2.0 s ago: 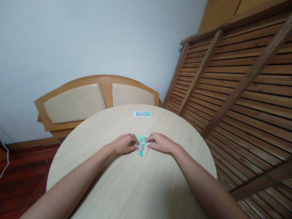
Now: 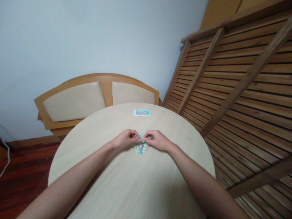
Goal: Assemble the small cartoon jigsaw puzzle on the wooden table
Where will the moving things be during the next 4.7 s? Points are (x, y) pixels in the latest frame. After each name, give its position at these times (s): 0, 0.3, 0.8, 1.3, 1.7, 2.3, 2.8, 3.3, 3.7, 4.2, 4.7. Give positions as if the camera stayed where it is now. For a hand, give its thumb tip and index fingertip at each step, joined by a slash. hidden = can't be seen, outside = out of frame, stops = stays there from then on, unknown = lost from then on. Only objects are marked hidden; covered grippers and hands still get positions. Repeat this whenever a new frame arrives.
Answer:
left hand: (142, 141)/(140, 141) (135, 135)/(134, 135) (129, 129)/(130, 129) (130, 133)/(132, 133) (134, 140)/(134, 139) (136, 151)/(137, 149) (134, 143)/(134, 143) (133, 150)/(134, 152) (135, 153)/(136, 155) (139, 152)/(139, 152) (144, 155)/(145, 151)
right hand: (143, 139)/(143, 141) (156, 132)/(156, 132) (161, 135)/(160, 136) (151, 140)/(151, 141) (151, 150)/(149, 149) (150, 147)/(150, 145) (151, 141)/(150, 142) (151, 152)/(150, 151) (147, 150)/(144, 148) (148, 147)/(147, 149) (149, 145)/(149, 149)

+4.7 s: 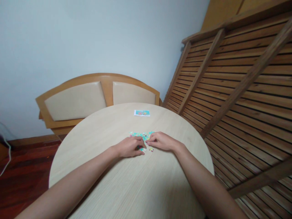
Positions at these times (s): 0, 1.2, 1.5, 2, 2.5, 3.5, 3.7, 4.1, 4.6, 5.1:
pile of small colorful jigsaw pieces: (143, 138) (142, 142) (140, 141) (140, 142) (143, 138) (145, 137) (143, 136) (143, 140) (140, 130) (142, 128)
left hand: (144, 154)/(145, 150) (139, 143)/(140, 133) (138, 140)/(137, 132) (138, 138)/(137, 130) (135, 134)/(136, 129) (143, 142)/(139, 131) (141, 136)/(138, 129) (144, 132)/(144, 127) (136, 124)/(136, 121) (139, 127)/(140, 124)
right hand: (148, 145)/(149, 149) (144, 145)/(143, 132) (142, 143)/(140, 133) (139, 148)/(140, 135) (127, 163)/(131, 141) (149, 134)/(152, 127) (143, 140)/(146, 130) (137, 153)/(145, 133) (135, 135)/(143, 124) (139, 136)/(143, 124)

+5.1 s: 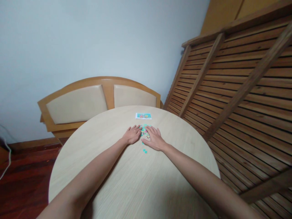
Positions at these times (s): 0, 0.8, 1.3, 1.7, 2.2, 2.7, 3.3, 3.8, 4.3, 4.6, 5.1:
left hand: (141, 131)/(142, 128) (137, 136)/(138, 130) (136, 125)/(138, 122) (131, 132)/(134, 128) (139, 137)/(141, 137) (141, 139)/(146, 137) (142, 144)/(146, 143) (132, 135)/(134, 130) (133, 139)/(134, 139) (138, 144)/(140, 142) (137, 147)/(142, 144)
right hand: (141, 140)/(145, 128) (140, 131)/(143, 125) (136, 147)/(141, 134) (137, 129)/(141, 121) (147, 137)/(147, 129) (148, 141)/(144, 137) (150, 140)/(146, 134) (146, 145)/(143, 140) (146, 146)/(143, 141) (146, 148)/(142, 144) (147, 147)/(146, 148)

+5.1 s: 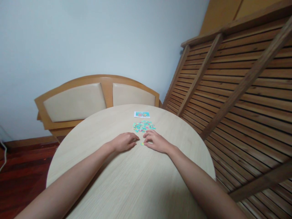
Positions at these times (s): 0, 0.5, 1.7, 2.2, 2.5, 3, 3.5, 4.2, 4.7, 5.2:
left hand: (136, 143)/(140, 141) (138, 148)/(142, 147) (140, 142)/(143, 139) (142, 141)/(143, 139) (142, 142)/(144, 139) (143, 142)/(143, 140) (143, 143)/(145, 143) stops
right hand: (145, 144)/(144, 145) (146, 141)/(140, 136) (147, 142)/(144, 133) (146, 143)/(142, 133) (146, 143)/(142, 134) (146, 143)/(144, 140) (146, 143)/(145, 144) (148, 137)/(144, 130) (153, 136)/(151, 126) (157, 137)/(152, 132)

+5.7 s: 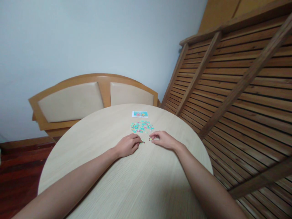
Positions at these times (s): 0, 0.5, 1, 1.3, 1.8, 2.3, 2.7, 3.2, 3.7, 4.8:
yellow and brown jigsaw piece: (151, 139) (151, 142) (150, 144) (149, 144) (148, 144) (148, 145) (147, 144) (146, 148) stops
left hand: (138, 144)/(143, 143) (138, 144)/(144, 143) (140, 146)/(147, 144) (140, 148)/(148, 144) (140, 148)/(148, 144) (140, 148)/(148, 144) (141, 148)/(148, 145) (141, 150)/(147, 148) (142, 150)/(146, 149) (131, 133)/(131, 130)
right hand: (153, 141)/(149, 138) (153, 143)/(150, 142) (151, 146)/(150, 144) (149, 145)/(148, 144) (148, 145)/(147, 143) (148, 145)/(148, 144) (148, 144)/(148, 145) (147, 140)/(145, 134) (145, 137)/(141, 131) (146, 138)/(145, 131)

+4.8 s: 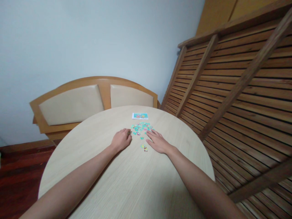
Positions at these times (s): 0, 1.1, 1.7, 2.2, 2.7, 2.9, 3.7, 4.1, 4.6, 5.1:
turquoise and yellow jigsaw piece: hidden hidden (135, 134) (135, 132) (141, 136) (147, 140) (151, 144) (150, 148) stops
left hand: (131, 135)/(131, 132) (131, 136)/(134, 135) (133, 137)/(134, 134) (134, 134)/(134, 132) (140, 140)/(140, 133) (142, 144)/(143, 141) (130, 138)/(132, 137) (139, 152)/(146, 150) (139, 155)/(147, 152) (139, 156)/(146, 152)
right hand: (146, 140)/(145, 133) (148, 141)/(145, 135) (148, 142)/(146, 140) (148, 142)/(146, 139) (143, 141)/(138, 135) (147, 140)/(143, 139) (150, 143)/(149, 143) (149, 147)/(149, 147) stops

